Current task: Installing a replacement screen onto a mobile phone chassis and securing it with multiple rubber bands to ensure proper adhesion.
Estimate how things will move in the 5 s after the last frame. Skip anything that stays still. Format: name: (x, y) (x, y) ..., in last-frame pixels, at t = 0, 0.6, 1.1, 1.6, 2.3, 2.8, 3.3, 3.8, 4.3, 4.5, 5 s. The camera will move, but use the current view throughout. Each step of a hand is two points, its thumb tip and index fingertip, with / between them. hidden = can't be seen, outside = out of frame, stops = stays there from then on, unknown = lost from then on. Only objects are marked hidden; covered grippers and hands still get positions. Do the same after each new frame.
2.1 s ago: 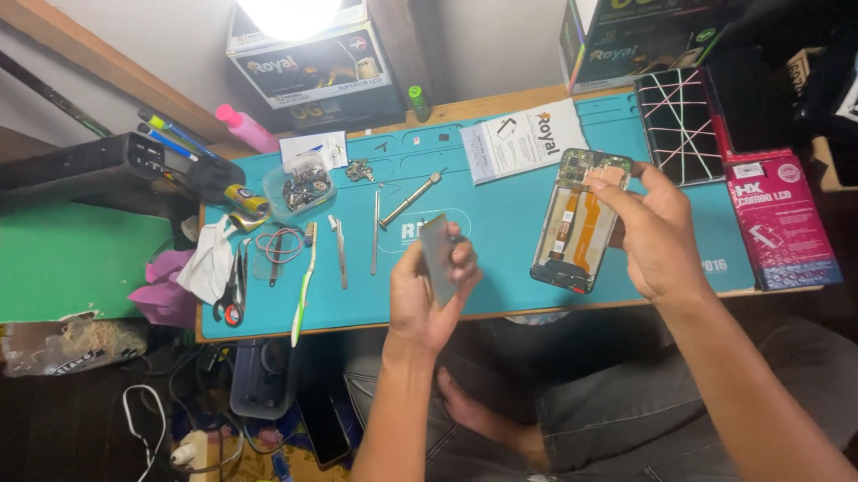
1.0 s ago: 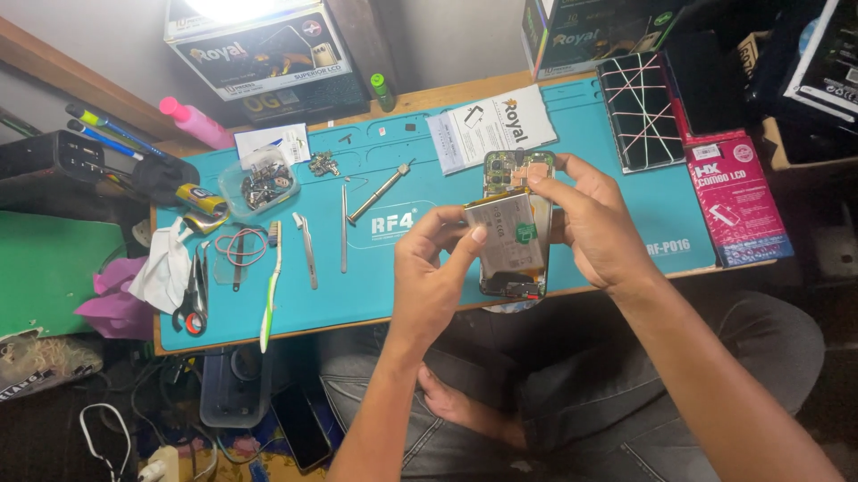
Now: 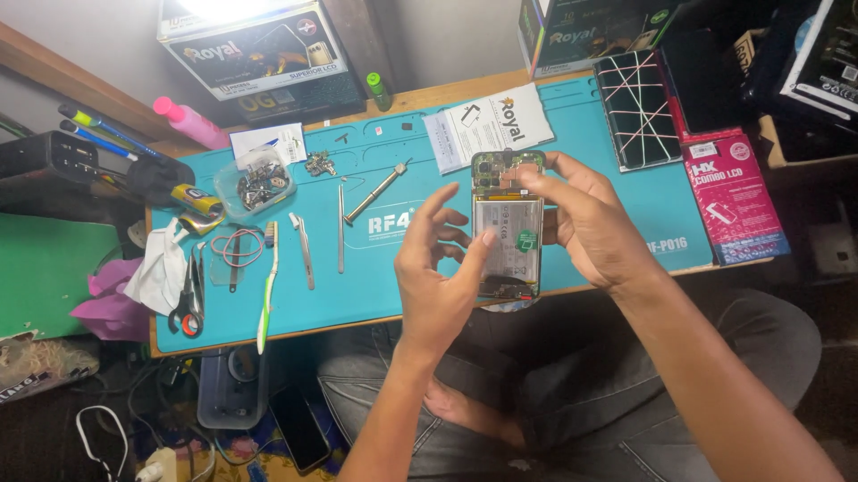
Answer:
mobile phone with black replacement screen: (508, 225) (502, 219) (476, 207) (508, 230) (498, 233) (511, 217) (518, 207) (533, 203) (522, 180) (487, 194) (509, 215)
silver phone battery: (508, 240) (502, 234) hidden hidden hidden hidden hidden hidden hidden (487, 208) (507, 230)
left hand: (489, 233)/(456, 185) (499, 237)/(486, 210) (475, 229)/(468, 212) (474, 206)/(452, 179) (471, 183)/(473, 168) (493, 211)/(487, 192) (506, 224)/(474, 185) (463, 206)/(483, 189) (539, 232)/(511, 186) (479, 221)/(480, 187) (495, 238)/(497, 204)
right hand: (522, 178)/(514, 163) (508, 204)/(512, 157) (477, 234)/(495, 177) (506, 232)/(500, 194) (501, 240)/(488, 198) (512, 219)/(507, 181) (520, 208)/(515, 171) (545, 196)/(535, 191) (548, 163)/(540, 170) (522, 191)/(514, 159) (528, 187)/(528, 161)

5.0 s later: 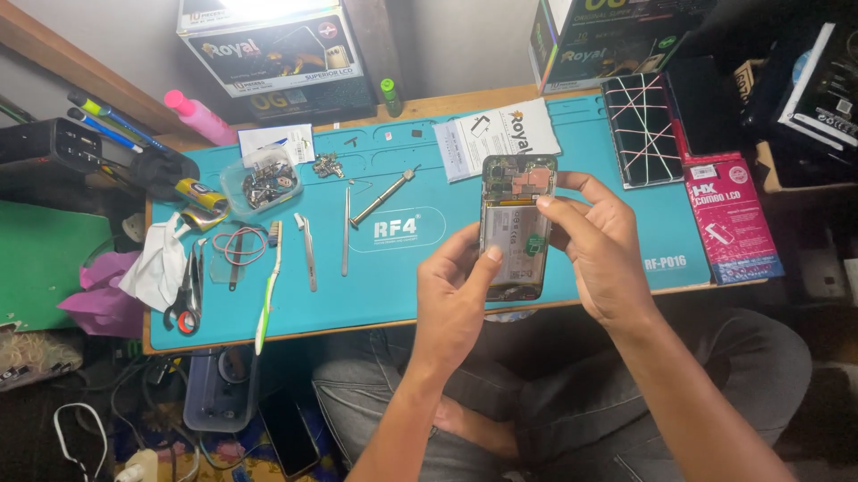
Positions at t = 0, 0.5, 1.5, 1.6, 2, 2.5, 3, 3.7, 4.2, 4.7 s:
mobile phone with black replacement screen: (517, 228) (523, 227) (523, 233) (522, 233) (523, 235) (527, 237) (518, 237) (508, 227) (498, 236) (528, 201)
left hand: (504, 249)/(506, 217) (512, 249)/(514, 214) (509, 253)/(512, 222) (506, 251)/(509, 221) (508, 253)/(511, 223) (512, 255)/(517, 225) (510, 255)/(511, 223) (463, 211)/(449, 180) (470, 174)/(475, 168) (498, 249)/(497, 258)
right hand: (537, 201)/(537, 176) (539, 194)/(540, 176) (559, 198)/(545, 184) (554, 203)/(544, 184) (560, 199)/(544, 181) (566, 197)/(549, 186) (539, 204)/(539, 181) (508, 239)/(510, 199) (500, 250)/(497, 204) (534, 212)/(541, 178)

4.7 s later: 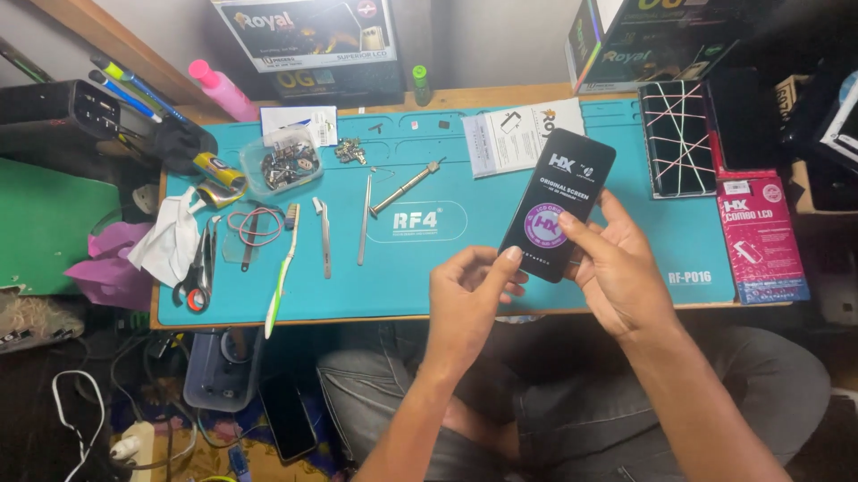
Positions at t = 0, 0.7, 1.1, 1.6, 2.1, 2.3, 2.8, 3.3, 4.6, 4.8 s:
mobile phone with black replacement screen: (556, 205) (542, 212) (531, 217) (539, 217) (529, 230) (524, 250) (528, 260) (620, 183) (672, 199) (595, 207)
pink rubber band: (259, 226) (259, 226) (259, 226) (240, 235) (310, 261) (426, 229) (516, 237) (592, 252) (581, 233) (587, 237)
left hand: (524, 252)/(520, 261) (513, 259)/(510, 268) (254, 248)/(249, 233) (231, 233)/(225, 239) (303, 250)/(325, 255) (459, 283)/(416, 190) (551, 300)/(508, 183) (549, 316)/(554, 341) (464, 256)/(473, 302) (529, 277)/(527, 308)
right hand: (561, 217)/(570, 182) (541, 225)/(561, 189) (528, 233)/(537, 199) (535, 233)/(545, 200) (530, 247)/(540, 209) (522, 267)/(528, 215) (530, 276)/(527, 221) (618, 193)/(641, 161) (664, 195)/(701, 183) (593, 212)/(620, 194)

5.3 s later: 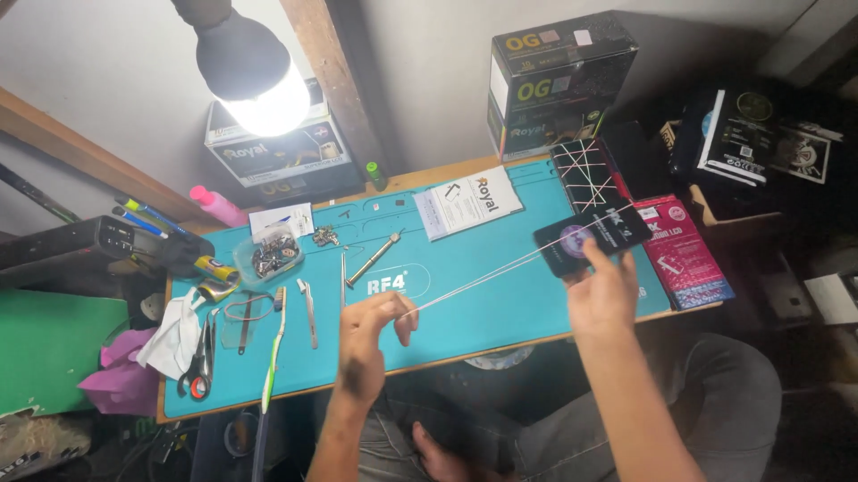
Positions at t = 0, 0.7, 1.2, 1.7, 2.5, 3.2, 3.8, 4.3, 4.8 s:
mobile phone with black replacement screen: (591, 237) (598, 235) (593, 229) (597, 226) (488, 285) (477, 307) (461, 273) (516, 224) (521, 217)
pink rubber band: (489, 276) (494, 270) (504, 265) (500, 258) (476, 294) (481, 308) (460, 272) (521, 231) (526, 227)
left hand: (396, 301)/(408, 345) (389, 302)/(407, 342) (404, 306)/(420, 345) (375, 300)/(388, 322) (473, 254)/(459, 232) (478, 267)/(463, 250) (452, 246)/(470, 275) (461, 282)/(462, 288) (475, 285)/(472, 284)
right hand: (589, 234)/(614, 228) (597, 230)/(622, 223) (593, 226)/(615, 217) (601, 220)/(613, 213) (486, 296)/(476, 252) (485, 316)/(460, 270) (470, 289)/(457, 241) (509, 249)/(537, 203) (511, 243)/(551, 199)

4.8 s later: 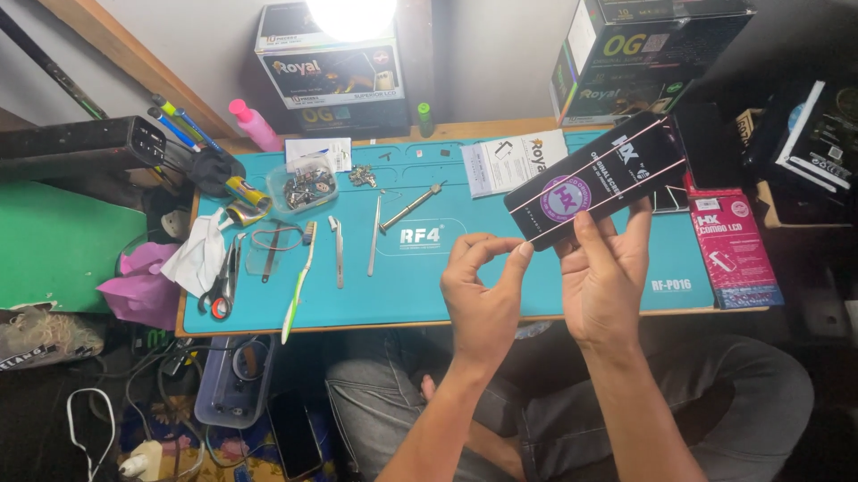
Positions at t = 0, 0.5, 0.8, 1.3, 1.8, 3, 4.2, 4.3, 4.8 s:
mobile phone with black replacement screen: (595, 182) (572, 183) (509, 215) (444, 264) (471, 260) (546, 250) (508, 277) stops
pink rubber band: (599, 194) (576, 195) (512, 226) (444, 275) (471, 260) (546, 250) (511, 295) (509, 295) (493, 289)
pink rubber band: (276, 237) (276, 237) (276, 237) (276, 237) (276, 235) (404, 252) (471, 261) (472, 258) (519, 278)
left hand: (529, 248)/(526, 246) (510, 222)/(515, 215) (453, 224)/(467, 224) (397, 247)/(403, 267) (268, 232)/(258, 248) (403, 239)/(408, 250) (495, 304)/(473, 217) (499, 309)/(472, 214) (545, 337)/(523, 235)
right hand: (580, 209)/(632, 167) (559, 218)/(611, 176) (560, 237)/(630, 177) (463, 301)/(444, 225) (468, 278)/(473, 219) (543, 270)/(551, 214) (516, 320)/(517, 240) (517, 315)/(521, 236) (507, 314)/(523, 231)

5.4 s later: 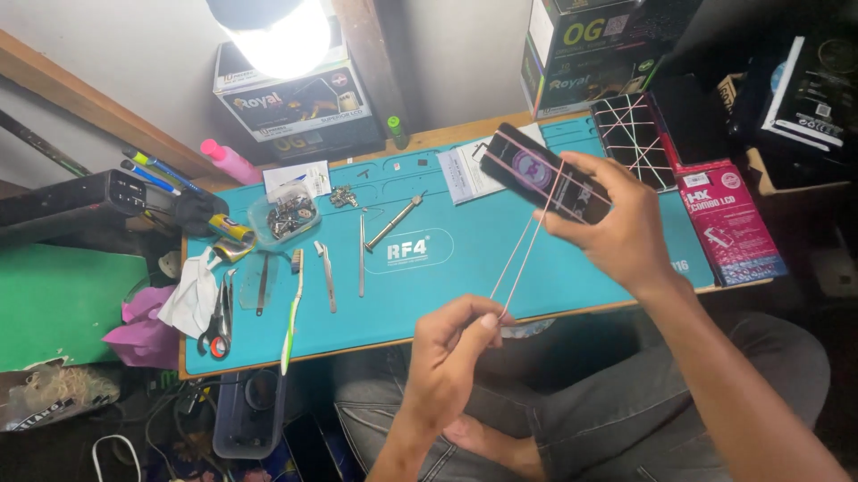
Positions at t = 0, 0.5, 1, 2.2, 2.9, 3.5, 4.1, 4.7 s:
mobile phone with black replacement screen: (548, 179) (573, 197) (525, 278) (560, 211) (586, 205) (545, 258) (563, 237) (535, 237)
silver phone battery: hidden hidden hidden hidden (581, 187) (568, 206) (555, 226) hidden
pink rubber band: (536, 187) (526, 238) (515, 286) (551, 219) (585, 214) (539, 268) (564, 247) (530, 253)
pink rubber band: (526, 252) (502, 244) (527, 279) (536, 236) (510, 241) (542, 261) (511, 246) (457, 233)
left hand: (491, 316)/(509, 323) (366, 294)/(397, 272) (477, 277)/(496, 239) (517, 305)/(539, 275) (414, 320)/(440, 301) (473, 272)/(500, 235) (467, 275)/(485, 275) (480, 240)/(460, 204)
right hand: (538, 216)/(564, 155) (578, 224)/(553, 196) (530, 317)/(525, 255) (557, 245)/(567, 193) (604, 209)/(573, 208) (541, 292)/(544, 243) (590, 234)/(545, 238) (537, 288)/(546, 209)

